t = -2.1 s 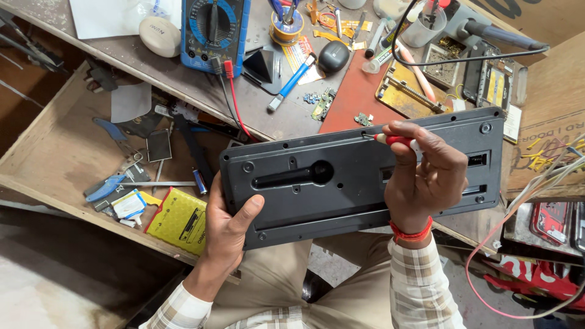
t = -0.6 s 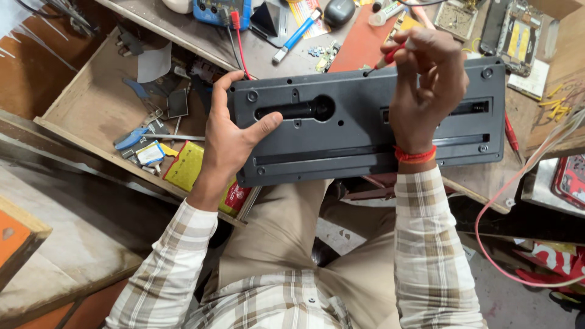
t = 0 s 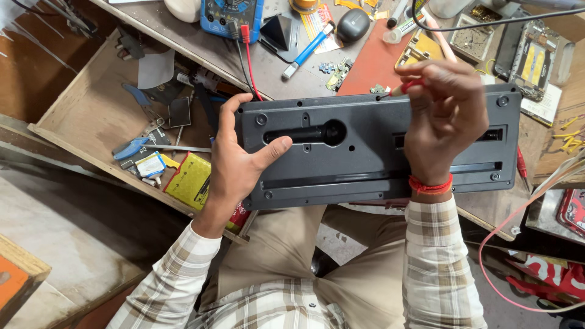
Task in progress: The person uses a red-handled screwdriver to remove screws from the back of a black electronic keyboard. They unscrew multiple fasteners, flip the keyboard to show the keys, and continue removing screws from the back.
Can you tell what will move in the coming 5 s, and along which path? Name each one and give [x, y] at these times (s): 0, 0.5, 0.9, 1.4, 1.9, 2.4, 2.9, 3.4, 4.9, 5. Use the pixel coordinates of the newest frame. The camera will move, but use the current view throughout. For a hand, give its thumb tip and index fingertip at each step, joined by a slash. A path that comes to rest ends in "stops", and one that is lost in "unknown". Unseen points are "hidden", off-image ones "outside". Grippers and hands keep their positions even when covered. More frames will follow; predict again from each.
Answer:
right hand: [406, 84]/[429, 77] [406, 84]/[436, 78] [408, 88]/[437, 78] [401, 92]/[435, 78] [395, 94]/[434, 74] [401, 89]/[441, 79] [411, 84]/[443, 78] [402, 90]/[439, 82] [395, 99]/[433, 85] [399, 91]/[437, 80]

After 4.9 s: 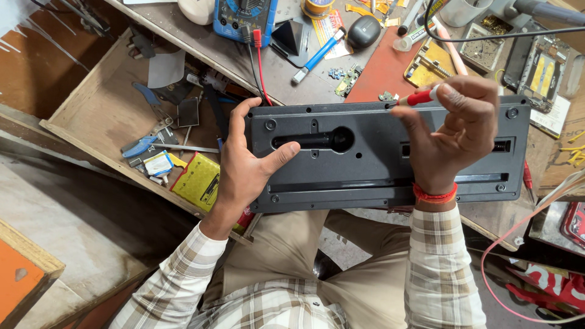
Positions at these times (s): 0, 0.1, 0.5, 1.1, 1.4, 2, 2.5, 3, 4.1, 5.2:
right hand: [404, 107]/[443, 95] [408, 100]/[446, 91] [406, 95]/[444, 86] [407, 99]/[440, 90] [411, 95]/[446, 85] [409, 96]/[445, 86] [422, 94]/[451, 87] [412, 96]/[451, 85] [424, 94]/[455, 88] [433, 94]/[459, 89]

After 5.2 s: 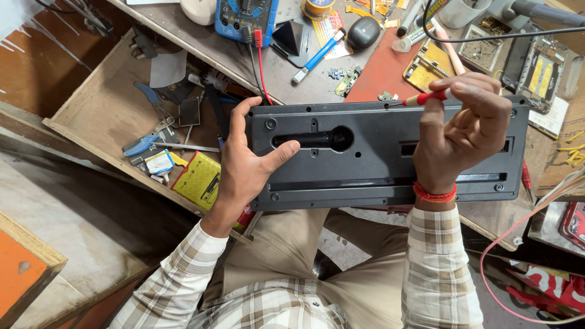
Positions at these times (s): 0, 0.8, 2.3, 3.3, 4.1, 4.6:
red-handled screwdriver: [422, 99] [431, 94] [428, 92] [428, 95] [342, 90] [331, 102]
right hand: [431, 94]/[457, 88] [434, 90]/[462, 79] [431, 87]/[456, 75] [429, 91]/[453, 82] [341, 91]/[361, 74] [328, 100]/[337, 88]

